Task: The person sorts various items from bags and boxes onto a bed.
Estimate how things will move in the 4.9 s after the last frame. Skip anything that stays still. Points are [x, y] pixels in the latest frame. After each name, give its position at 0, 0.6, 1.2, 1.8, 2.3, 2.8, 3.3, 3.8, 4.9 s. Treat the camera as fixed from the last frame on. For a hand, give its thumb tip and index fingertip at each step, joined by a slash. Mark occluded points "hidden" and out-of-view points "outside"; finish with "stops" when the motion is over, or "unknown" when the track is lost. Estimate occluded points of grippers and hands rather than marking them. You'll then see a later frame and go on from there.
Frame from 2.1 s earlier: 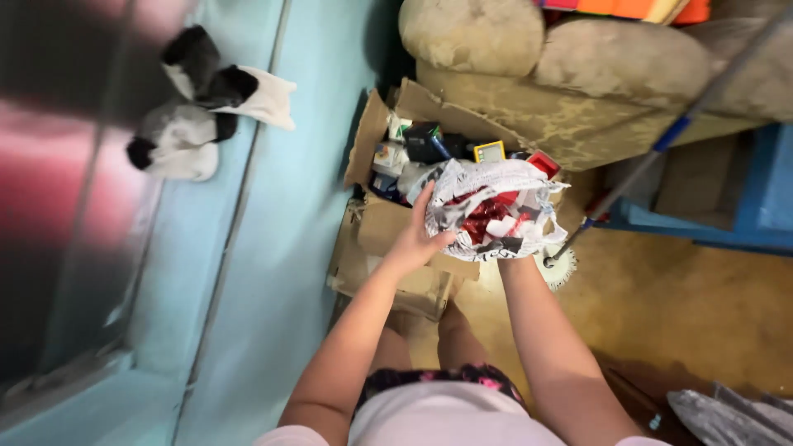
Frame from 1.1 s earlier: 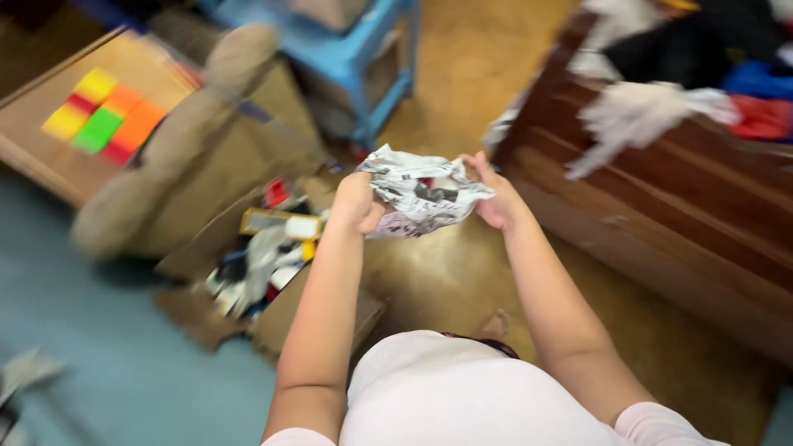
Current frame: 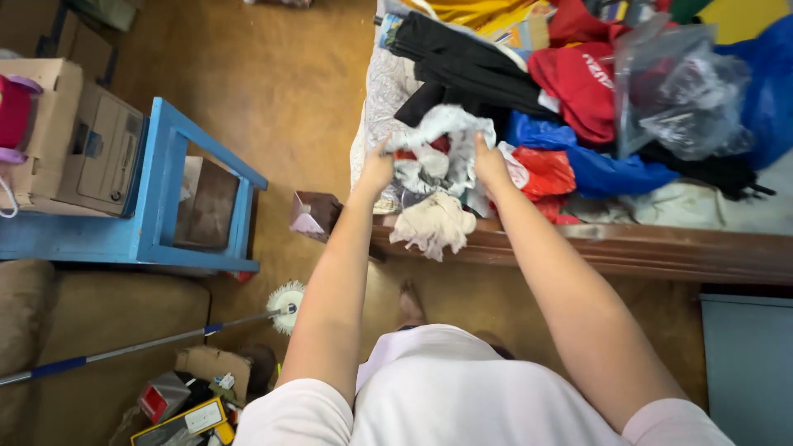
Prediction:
white printed plastic bag of items: [436, 155] [448, 156] [462, 161] [431, 194] stops
small silver box with red lining: [162, 396] [162, 396] [162, 396] [162, 396] [162, 396] [162, 396] [194, 403] outside outside
left hand: [390, 157]/[395, 136] [401, 170]/[413, 147] [435, 197]/[433, 160] [295, 421]/[275, 417] outside outside outside outside outside
right hand: [479, 134]/[475, 147] [472, 114]/[473, 110] [469, 135]/[462, 112] [259, 369]/[251, 370] outside outside [213, 412]/[202, 399] outside outside

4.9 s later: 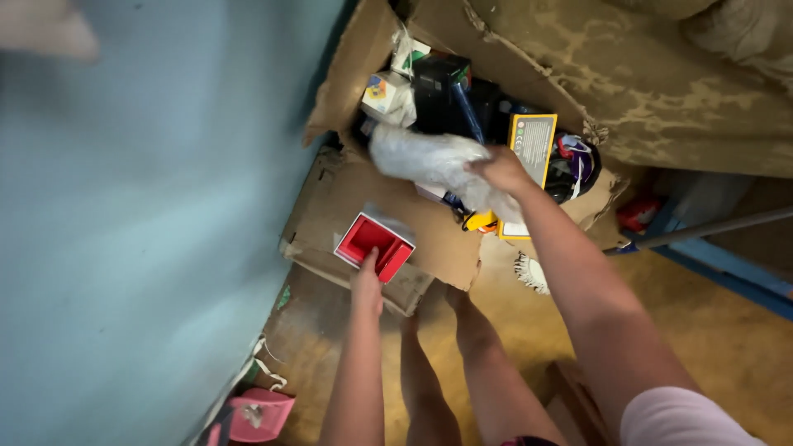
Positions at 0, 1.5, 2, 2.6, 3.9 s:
small silver box with red lining: [375, 245] [390, 266] [385, 324] outside outside
clear bubble wrap: [440, 165] [428, 282] [422, 357] outside outside
long yellow timer box: [529, 164] [527, 172] [606, 361] outside outside
left hand: [373, 248]/[373, 248] [378, 275]/[374, 265] [372, 330]/[371, 309] outside outside
right hand: [469, 165]/[475, 151] [515, 201]/[557, 167] [677, 428]/[590, 356] outside outside

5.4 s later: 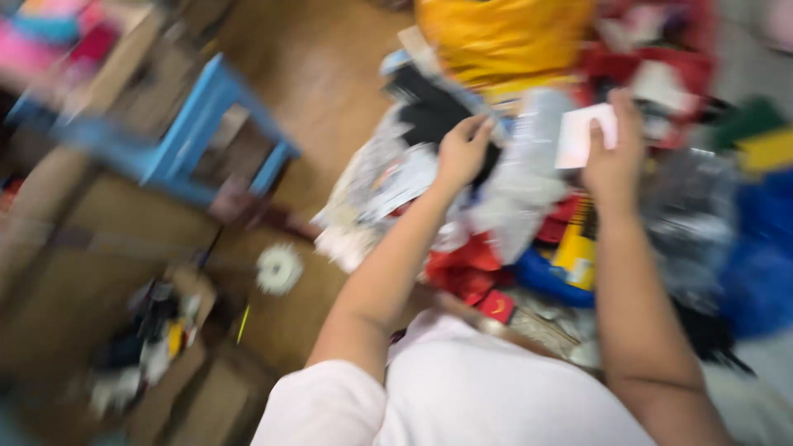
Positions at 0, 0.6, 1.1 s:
left hand: [492, 124]/[487, 117] [174, 274]/[177, 261] outside
right hand: [595, 124]/[613, 95] [215, 236]/[201, 228] [50, 356]/[39, 353]

